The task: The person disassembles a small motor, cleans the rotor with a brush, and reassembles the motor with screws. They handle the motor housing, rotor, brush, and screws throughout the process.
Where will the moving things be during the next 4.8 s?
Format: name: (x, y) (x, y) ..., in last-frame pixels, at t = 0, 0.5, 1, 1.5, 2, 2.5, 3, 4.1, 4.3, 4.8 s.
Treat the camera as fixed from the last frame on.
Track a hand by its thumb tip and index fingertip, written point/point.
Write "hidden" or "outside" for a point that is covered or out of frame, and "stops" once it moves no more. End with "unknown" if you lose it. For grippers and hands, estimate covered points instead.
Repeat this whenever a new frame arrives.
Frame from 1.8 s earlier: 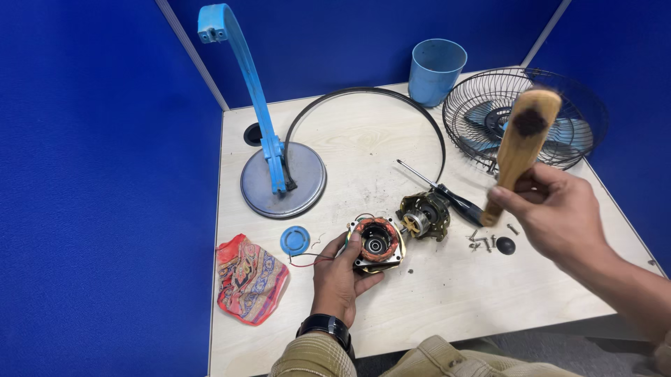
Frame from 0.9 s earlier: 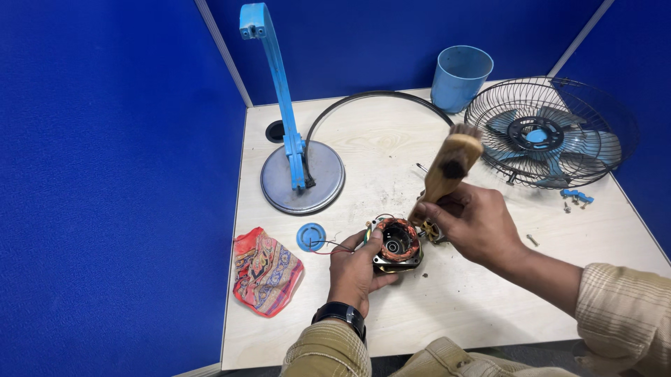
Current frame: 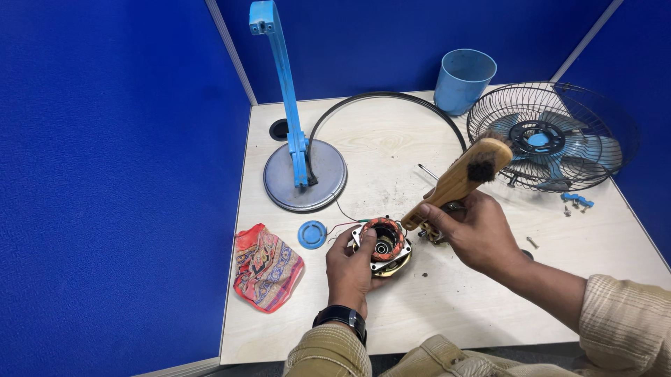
wooden brush with brown bristles: (461, 178) (464, 162) (439, 174) (446, 157) (425, 167) (487, 176) (535, 223) (534, 232) stops
left hand: (373, 230)/(363, 226) (373, 228)/(357, 216) (379, 235)/(361, 229) (362, 222)/(363, 213) (374, 223)/(373, 209) (378, 242)/(347, 226) (375, 246)/(361, 235) (387, 249)/(374, 226) (391, 251)/(377, 224) (387, 244)/(367, 231)
right hand: (423, 211)/(435, 203) (418, 194)/(425, 182) (408, 208)/(422, 208) (410, 194)/(423, 189) (398, 202)/(408, 194) (490, 199)/(488, 199) (543, 241)/(551, 231) (406, 245)/(399, 221) (408, 241)/(398, 219) (402, 243)/(406, 222)

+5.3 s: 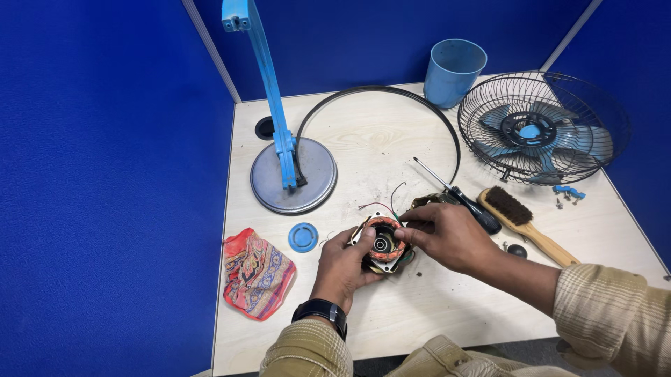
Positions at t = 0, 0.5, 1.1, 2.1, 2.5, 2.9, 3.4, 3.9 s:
motor stator housing with copper coils: (382, 243) (387, 233) (384, 225) (384, 225) (384, 225) (384, 225) hidden hidden
rotor with brass-coloured end cover: (430, 204) (435, 212) (478, 178) (473, 147) (490, 118) (485, 128) (459, 106) (462, 112)
small yellow plastic impeller: hidden (420, 220) (475, 172) (472, 140) (464, 136) (486, 137) (446, 124) (444, 132)
left hand: (371, 227)/(370, 229) (370, 225)/(377, 230) (362, 216)/(338, 218) (443, 194)/(440, 185) (441, 182)/(442, 179) (443, 166)/(449, 159) (415, 173)/(421, 162) (413, 181)/(417, 168)
right hand: (397, 237)/(407, 224) (435, 221)/(453, 217) (497, 176)/(470, 187) (490, 164)/(467, 180) (493, 124)/(479, 120) (484, 120)/(485, 133) (515, 92)/(493, 106) (498, 124)/(477, 101)

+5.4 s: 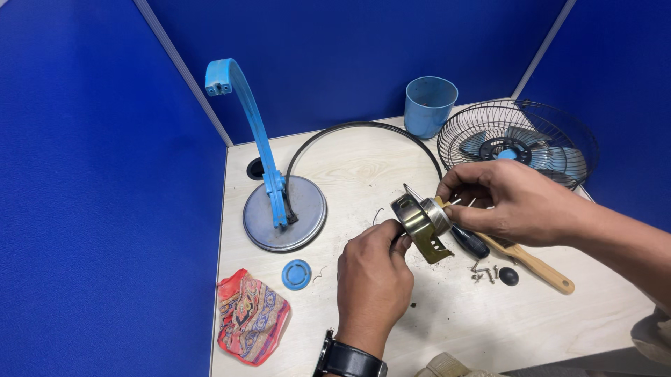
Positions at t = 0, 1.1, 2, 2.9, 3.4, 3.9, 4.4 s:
wooden brush with brown bristles: (518, 254) (518, 254) (518, 254) (494, 237) (523, 217) (484, 178) (490, 173)
rotor with brass-coloured end cover: (424, 223) (430, 230) (407, 206) (406, 225) (408, 205) (405, 201) (424, 193)
small yellow plastic impeller: (445, 205) (451, 213) (487, 169) (440, 276) stops
left hand: (400, 241)/(405, 239) (416, 245)/(418, 247) (396, 225)/(410, 222) (394, 248)/(410, 246) (404, 231)/(413, 223) (399, 186)/(414, 194) (452, 210)/(415, 207)
right hand: (443, 216)/(444, 209) (458, 226)/(443, 209) (499, 165)/(484, 156) (498, 243)/(504, 225) (512, 227)/(519, 203) (493, 204)/(483, 165) (455, 196)/(478, 193)

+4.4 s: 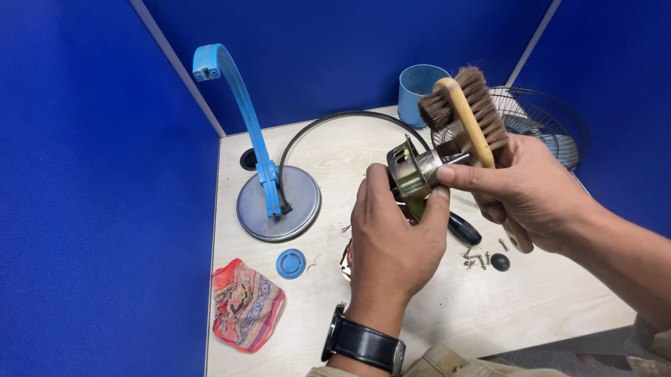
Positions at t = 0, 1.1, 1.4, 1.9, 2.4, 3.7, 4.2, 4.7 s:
wooden brush with brown bristles: (480, 152) (525, 137) (525, 157) (510, 170) (500, 182) (475, 163) (492, 138) (468, 161)
rotor with brass-coloured end cover: (416, 176) (451, 161) (474, 156) (466, 166) (460, 167) (399, 188) (385, 185) (418, 208)
left hand: (443, 190)/(407, 189) (492, 199)/(399, 106) (401, 152)/(425, 149) (465, 184)/(433, 153) (451, 177)/(427, 153) (402, 187)/(387, 166) (385, 191)/(370, 168) (405, 212)/(415, 181)
right hand: (447, 178)/(470, 175) (484, 144)/(493, 158) (507, 137)/(507, 150) (497, 141)/(484, 161) (491, 143)/(481, 162) (467, 183)/(462, 147) (494, 136)/(491, 157) (483, 164)/(473, 183)

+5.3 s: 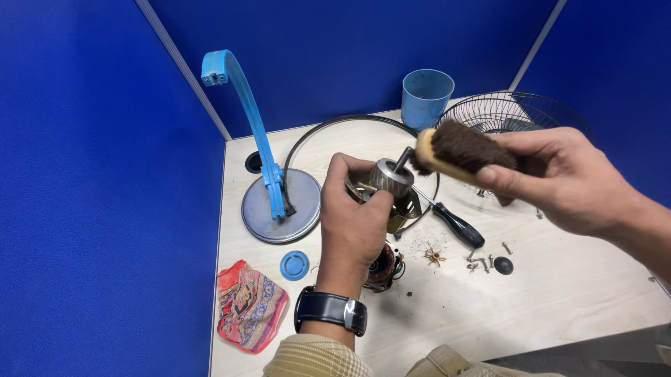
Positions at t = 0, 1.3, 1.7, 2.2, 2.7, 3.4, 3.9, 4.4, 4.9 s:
wooden brush with brown bristles: (472, 165) (437, 165) (477, 167) (478, 181) (470, 171) (467, 167) (456, 176) (461, 183) (465, 182)
rotor with brass-coloured end cover: (387, 192) (421, 210) (398, 195) (392, 195) (386, 189) (409, 200) (383, 190) (386, 200) (407, 219)
left hand: (386, 192)/(376, 171) (411, 208)/(413, 158) (390, 197)/(393, 172) (382, 196)/(379, 171) (384, 184)/(375, 167) (395, 201)/(400, 179) (378, 185)/(375, 168) (381, 200)/(380, 180) (389, 219)/(402, 193)
right hand: (477, 186)/(462, 163) (463, 161)/(441, 167) (489, 165)/(475, 177) (491, 182)/(474, 182) (475, 179)/(459, 161) (483, 172)/(472, 180) (469, 190)/(448, 174) (466, 197)/(450, 183) (476, 183)/(464, 201)

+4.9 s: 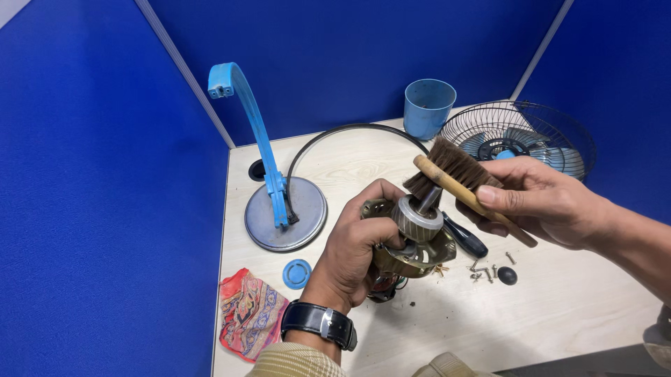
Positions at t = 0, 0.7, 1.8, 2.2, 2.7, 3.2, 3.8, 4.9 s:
wooden brush with brown bristles: (470, 195) (500, 216) (494, 213) (484, 210) (483, 214) (490, 216) (476, 157) (482, 207)
rotor with brass-coloured end cover: (412, 232) (394, 182) (404, 193) (396, 196) (397, 197) (407, 212) (433, 217) (369, 192)
left hand: (393, 233)/(407, 206) (396, 191)/(374, 166) (401, 197)/(387, 176) (397, 208)/(377, 181) (397, 207)/(376, 185) (402, 215)/(393, 197) (420, 219)/(428, 194) (370, 191)/(354, 172)
right hand: (481, 196)/(469, 214) (477, 172)/(470, 197) (472, 222)/(457, 160) (465, 224)/(448, 170) (463, 227)/(445, 186) (485, 231)/(452, 186) (481, 186)/(459, 134) (491, 228)/(460, 183)

